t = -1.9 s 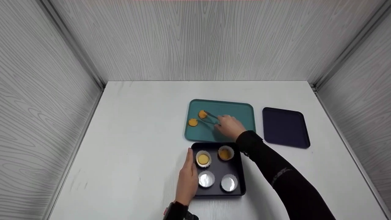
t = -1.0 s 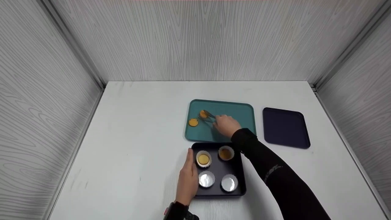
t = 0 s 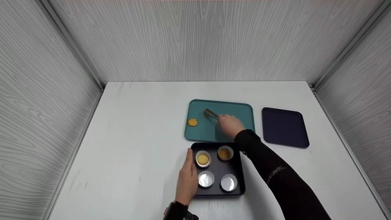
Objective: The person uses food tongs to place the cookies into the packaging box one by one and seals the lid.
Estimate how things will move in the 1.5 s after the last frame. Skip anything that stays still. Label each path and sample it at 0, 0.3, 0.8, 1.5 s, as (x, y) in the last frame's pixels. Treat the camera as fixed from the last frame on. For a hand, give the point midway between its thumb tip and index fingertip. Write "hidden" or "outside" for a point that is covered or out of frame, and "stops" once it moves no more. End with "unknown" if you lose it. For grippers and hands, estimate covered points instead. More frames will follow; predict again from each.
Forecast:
metal food tongs: (214, 116) (218, 115) (223, 125) (229, 145)
round orange cookie: (207, 112) (210, 111) (212, 120) (214, 139)
right hand: (217, 118) (220, 119) (228, 128) (236, 148)

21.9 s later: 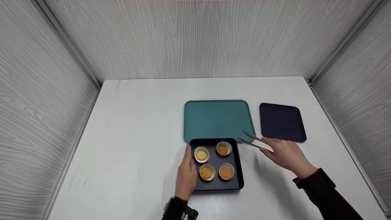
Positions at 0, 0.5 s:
metal food tongs: (257, 142) (262, 152)
right hand: (259, 143) (264, 154)

